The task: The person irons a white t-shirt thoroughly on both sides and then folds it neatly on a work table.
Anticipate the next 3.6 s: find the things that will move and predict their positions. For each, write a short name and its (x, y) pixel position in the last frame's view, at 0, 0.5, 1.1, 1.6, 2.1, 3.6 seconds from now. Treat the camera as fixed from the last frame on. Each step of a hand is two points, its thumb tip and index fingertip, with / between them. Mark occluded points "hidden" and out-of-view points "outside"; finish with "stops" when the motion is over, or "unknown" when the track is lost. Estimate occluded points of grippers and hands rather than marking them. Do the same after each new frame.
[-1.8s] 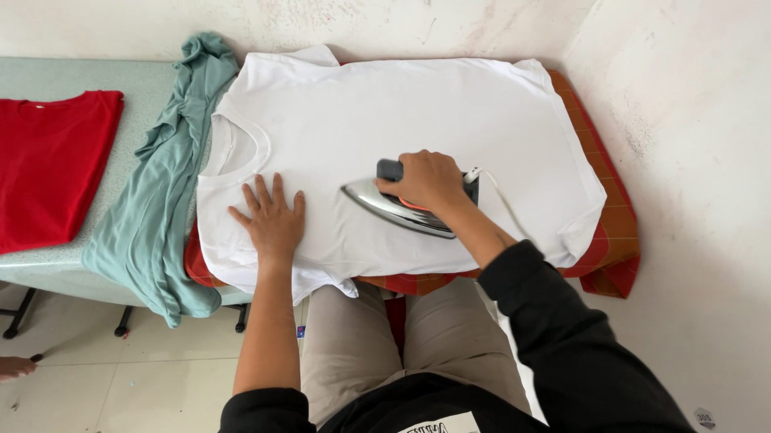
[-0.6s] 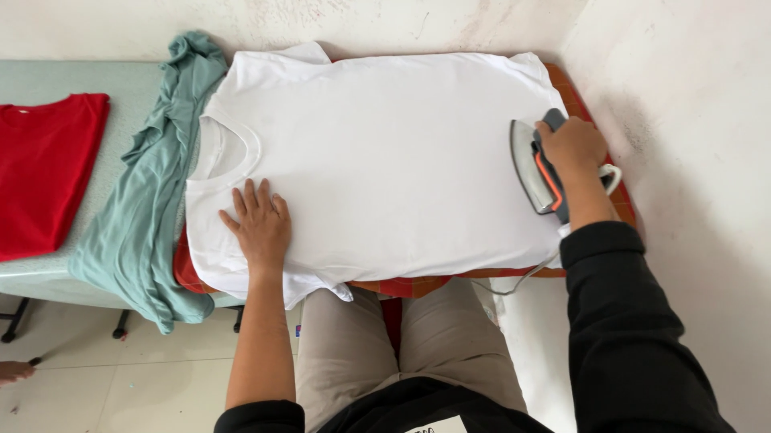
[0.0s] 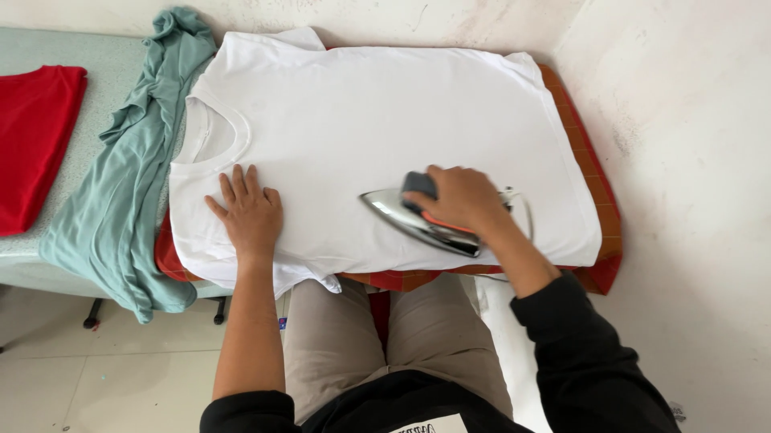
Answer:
grey and orange clothes iron: (431, 220) (345, 183) (347, 147) (535, 164) (581, 194) (609, 158)
left hand: (265, 192)/(252, 170) (268, 191)/(249, 169) (272, 192)/(246, 168) (269, 192)/(248, 167) (513, 264)/(545, 247) (253, 273)/(238, 267)
right hand: (408, 200)/(431, 189) (309, 147)/(333, 151) (321, 109)/(338, 108) (536, 125)/(562, 132) (564, 158)/(591, 171) (571, 202)/(587, 197)

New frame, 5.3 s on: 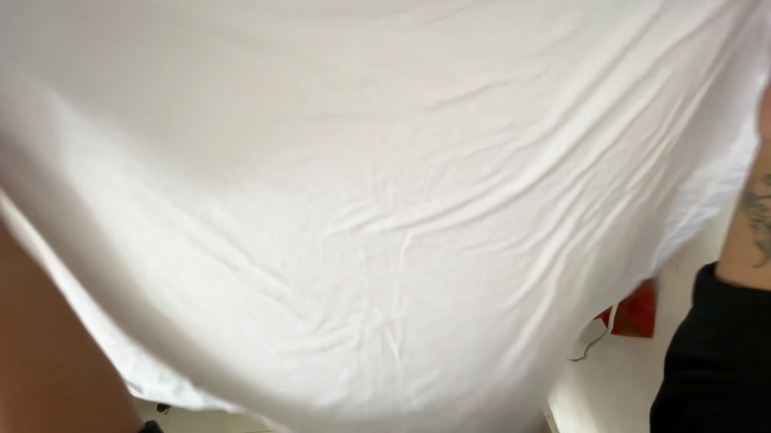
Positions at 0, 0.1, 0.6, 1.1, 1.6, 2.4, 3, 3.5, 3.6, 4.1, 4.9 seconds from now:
white t-shirt: hidden (386, 213) (402, 218) (400, 261) (395, 239) (401, 231) (394, 182) (388, 66) (379, 79) (397, 232) (397, 234)

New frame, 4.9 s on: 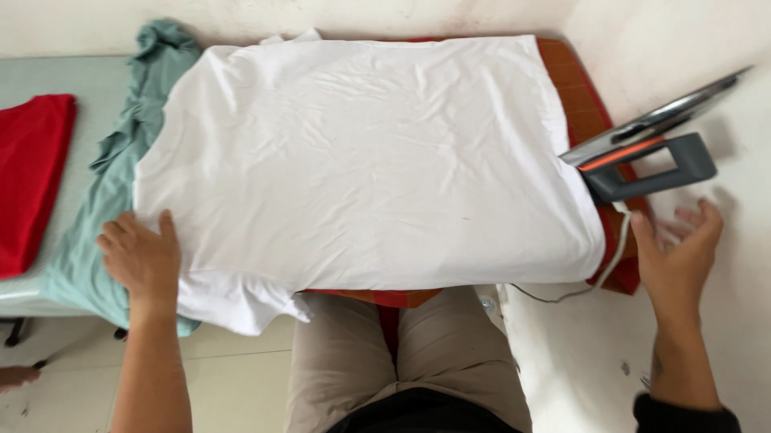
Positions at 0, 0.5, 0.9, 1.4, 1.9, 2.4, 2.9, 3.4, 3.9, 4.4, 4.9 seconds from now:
grey and orange clothes iron: (651, 147) (636, 135) (423, 221) (552, 209) (528, 231) (431, 219) (313, 231) (250, 239) (467, 215) (541, 216) (502, 156)
white t-shirt: (367, 166) (362, 173) (358, 170) (351, 171) (356, 173) (353, 169) (362, 153) (371, 166) (364, 168) (363, 180) (363, 180)
left hand: (165, 214)/(128, 222) (118, 211)/(115, 216) (116, 214)/(110, 221) (116, 218)/(112, 222) (117, 218)/(112, 223) (116, 214)/(115, 221) (118, 212)/(115, 219) (129, 216)/(121, 220) (124, 214)/(117, 220) (235, 201)/(225, 184) (317, 168)/(317, 152)
right hand: (634, 216)/(690, 202) (650, 126)/(669, 131) (402, 199)/(438, 190) (533, 164)/(567, 178) (501, 210)/(545, 212) (399, 208)/(435, 200) (268, 232)/(300, 213) (191, 227)/(224, 214) (432, 177)/(474, 181) (511, 200)/(542, 181) (473, 143)/(496, 126)

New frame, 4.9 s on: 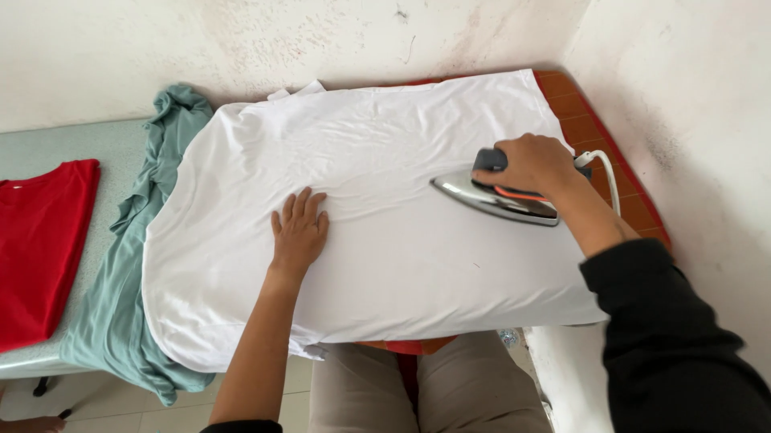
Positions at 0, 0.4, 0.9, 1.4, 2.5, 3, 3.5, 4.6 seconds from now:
grey and orange clothes iron: (506, 195) (501, 179) (506, 158) (511, 101) (451, 96) (425, 166) (391, 104) (266, 137)
left hand: (323, 215)/(323, 198) (389, 143)/(383, 130) (435, 90)/(439, 86) (410, 95)/(405, 82) (329, 94)/(324, 97) (224, 117)/(206, 126) (205, 107)/(200, 107) (199, 144)/(187, 144)
right hand: (475, 185)/(498, 165) (476, 174)/(498, 157) (481, 169)/(509, 151) (485, 82)/(521, 82) (423, 75)/(454, 67) (410, 179)/(426, 157) (364, 87)/(394, 87) (229, 122)/(261, 117)

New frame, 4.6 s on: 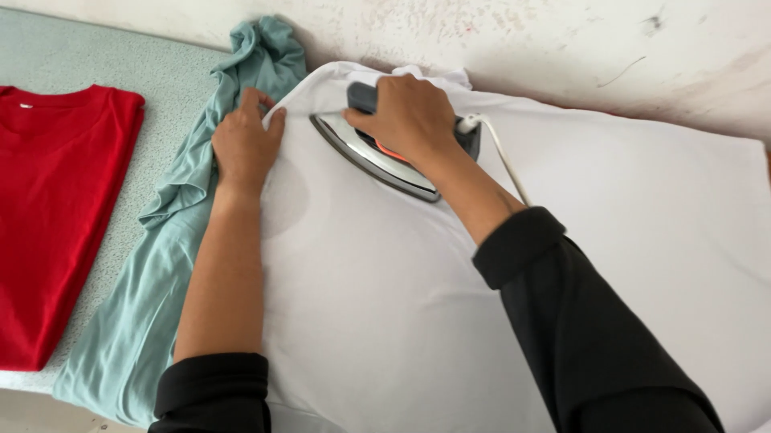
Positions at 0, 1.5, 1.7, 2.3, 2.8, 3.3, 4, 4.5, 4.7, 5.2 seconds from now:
grey and orange clothes iron: (388, 147) (703, 430) (741, 380) outside (666, 340) outside (540, 254) (442, 233) (430, 235) outside
white t-shirt: (482, 283) (517, 339) stops
left hand: (282, 114)/(266, 110) (300, 330)/(277, 288) (300, 332)/(278, 289) (298, 329)/(278, 289) (298, 332)/(279, 292) (296, 332)/(280, 292) (295, 333)/(279, 293) (294, 338)/(276, 297) (291, 338)/(276, 297) (273, 341)/(275, 295)
right hand: (347, 114)/(388, 114) (684, 431)/(709, 388) (718, 349)/(751, 331) outside (640, 300)/(682, 304) outside (513, 217)/(547, 210) (402, 210)/(439, 183) (383, 216)/(420, 189) outside

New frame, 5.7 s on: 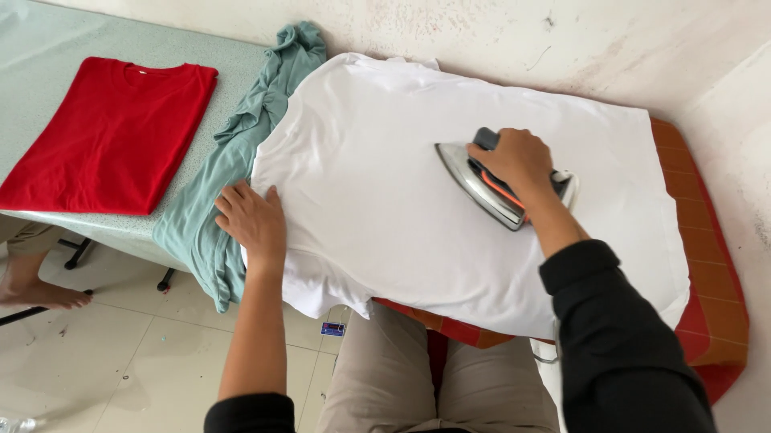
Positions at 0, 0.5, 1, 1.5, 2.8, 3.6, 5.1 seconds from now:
grey and orange clothes iron: (492, 184) (374, 193) (448, 230) (507, 299) (629, 169) (645, 231) outside
left hand: (272, 193)/(246, 188) (247, 180)/(241, 181) (246, 182)/(239, 183) (398, 187)/(394, 157) (417, 200)/(406, 173) (413, 199)/(402, 175) (417, 227)/(414, 197)
right hand: (469, 151)/(495, 157) (337, 178)/(361, 166) (420, 223)/(443, 209) (480, 286)/(512, 278) (629, 130)/(650, 143) (625, 205)/(648, 204) outside

